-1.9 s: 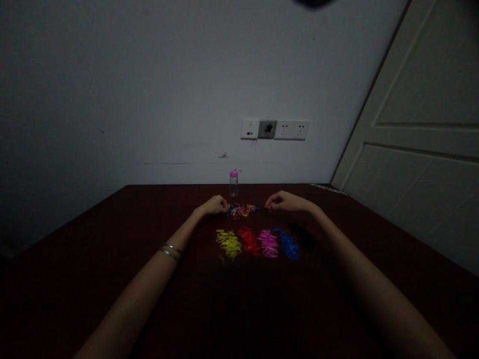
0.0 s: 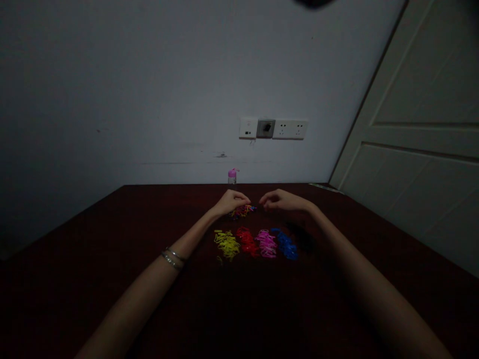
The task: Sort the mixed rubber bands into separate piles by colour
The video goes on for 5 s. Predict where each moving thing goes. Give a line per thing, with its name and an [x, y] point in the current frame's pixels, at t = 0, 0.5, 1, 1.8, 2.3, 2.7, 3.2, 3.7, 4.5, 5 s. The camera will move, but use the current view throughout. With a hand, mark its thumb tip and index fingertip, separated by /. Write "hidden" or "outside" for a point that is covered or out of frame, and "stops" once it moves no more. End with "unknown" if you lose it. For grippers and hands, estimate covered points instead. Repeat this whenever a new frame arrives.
black rubber band: [251, 202] [258, 202] [270, 206] [299, 223] hidden hidden hidden hidden hidden hidden
black rubber band: hidden hidden hidden [242, 217] [245, 210] [284, 219] [293, 222] hidden hidden hidden
left hand: [249, 202]/[250, 204] [256, 198]/[256, 200] [245, 217]/[243, 217] [241, 220]/[241, 220] [245, 211]/[245, 213] [280, 218]/[282, 218] [290, 222]/[292, 222] [224, 195]/[224, 201] [220, 196]/[221, 203] [220, 196]/[221, 203]
right hand: [268, 208]/[259, 206] [261, 206]/[261, 211] [273, 206]/[273, 210] [305, 224]/[300, 223] [307, 221]/[302, 221] [311, 220]/[305, 220] [310, 218]/[305, 218] [307, 214]/[302, 213] [254, 217]/[255, 216] [250, 216]/[252, 217]

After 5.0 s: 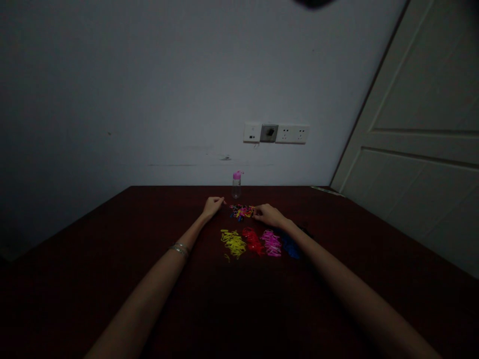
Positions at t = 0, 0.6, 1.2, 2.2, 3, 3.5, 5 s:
black rubber band: [253, 215] [288, 219] [297, 221] hidden hidden hidden hidden
blue rubber band: hidden hidden hidden [239, 219] [275, 223] hidden hidden
left hand: [225, 197]/[226, 205] [225, 198]/[226, 204] [221, 197]/[222, 201] [237, 219]/[237, 220] [273, 221]/[274, 222] [225, 199]/[224, 204] [224, 200]/[224, 205]
right hand: [254, 217]/[256, 218] [290, 218]/[292, 220] [299, 221]/[298, 223] [299, 222]/[296, 224] [303, 220]/[299, 222] [295, 214]/[292, 214] [256, 211]/[252, 210]

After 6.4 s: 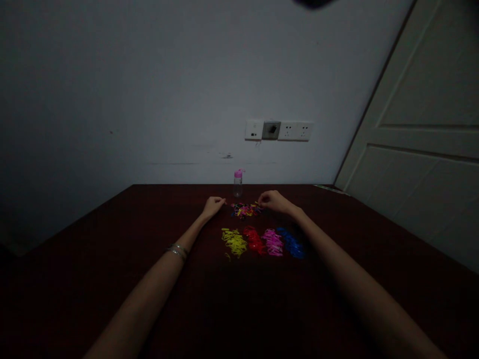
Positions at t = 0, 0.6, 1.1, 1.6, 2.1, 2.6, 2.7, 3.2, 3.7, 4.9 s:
yellow rubber band: [257, 203] [236, 235] hidden hidden hidden hidden hidden hidden hidden hidden
yellow rubber band: hidden hidden hidden hidden [238, 211] [241, 204] [242, 203] [256, 207] [254, 218] hidden
left hand: [226, 199]/[226, 205] [226, 199]/[227, 205] [231, 205]/[231, 206] [239, 216]/[240, 212] [235, 213]/[237, 214] [238, 202]/[239, 203] [241, 202]/[241, 202] [254, 206]/[254, 207] [253, 217]/[254, 219] [224, 205]/[222, 210]
right hand: [260, 204]/[258, 205] [241, 236]/[236, 237] [262, 212]/[258, 212] [269, 210]/[265, 211] [271, 209]/[268, 211] [272, 209]/[267, 211] [271, 209]/[267, 211] [274, 207]/[270, 210] [278, 206]/[274, 207] [262, 218]/[254, 213]

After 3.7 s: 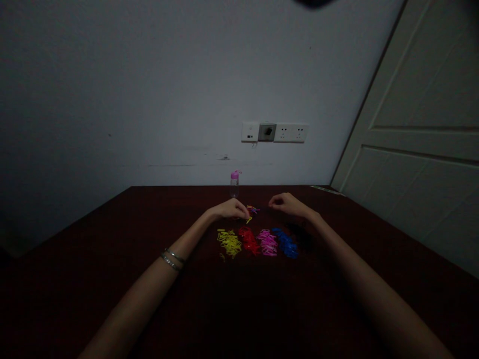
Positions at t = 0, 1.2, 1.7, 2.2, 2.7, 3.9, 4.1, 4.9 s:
left hand: [249, 218]/[250, 220] [220, 206]/[219, 212] [221, 206]/[219, 211] [219, 204]/[218, 208] [223, 203]/[223, 207] [254, 215]/[255, 216] [273, 218]/[275, 218] [226, 194]/[227, 192]
right hand: [274, 207]/[270, 208] [258, 219]/[251, 214] [257, 215]/[249, 208] [295, 216]/[287, 207] [307, 216]/[304, 212] [308, 218]/[304, 215] stops

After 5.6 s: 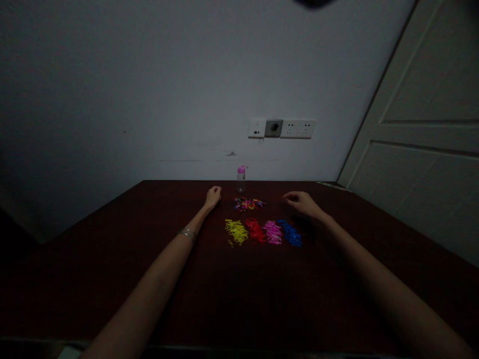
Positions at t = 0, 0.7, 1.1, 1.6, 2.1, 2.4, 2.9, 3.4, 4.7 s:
pink rubber band: hidden hidden hidden hidden hidden [241, 209] [269, 218] [273, 221] hidden
left hand: [220, 189]/[223, 190] [220, 188]/[223, 192] [221, 189]/[224, 192] [225, 192]/[227, 194] [236, 210]/[238, 209] [237, 210]/[238, 211] [266, 215]/[267, 216] [270, 220]/[271, 221] [235, 198]/[235, 202]
right hand: [287, 200]/[282, 199] [267, 203]/[261, 198] [272, 207]/[264, 204] [275, 215]/[269, 212] [301, 197]/[300, 199] [302, 198]/[301, 198] [301, 200]/[299, 200] [298, 201]/[296, 201] [257, 211]/[254, 212]

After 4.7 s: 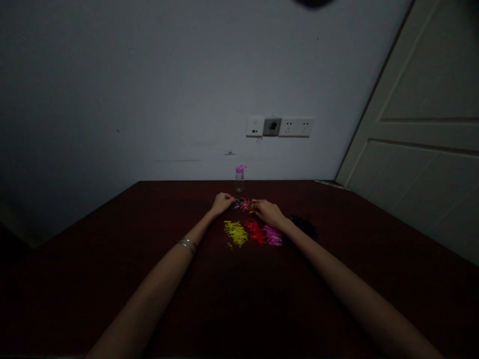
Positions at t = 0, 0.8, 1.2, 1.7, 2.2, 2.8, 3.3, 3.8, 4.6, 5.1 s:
red rubber band: hidden hidden hidden hidden [247, 209] [248, 220] hidden hidden hidden hidden
left hand: [233, 198]/[234, 202] [232, 198]/[233, 203] [234, 199]/[234, 204] [247, 210]/[248, 208] [247, 209]/[247, 209] [247, 220]/[249, 221] [235, 199]/[234, 203] [234, 199]/[232, 204] [240, 204]/[240, 205] [245, 213]/[248, 214]
right hand: [256, 211]/[254, 212] [265, 198]/[265, 199] [265, 209]/[263, 210] [262, 216]/[258, 216] [270, 206]/[267, 208] [269, 209]/[266, 210] [258, 212]/[256, 212] [256, 212]/[253, 213] [269, 206]/[262, 206] [276, 203]/[271, 203]

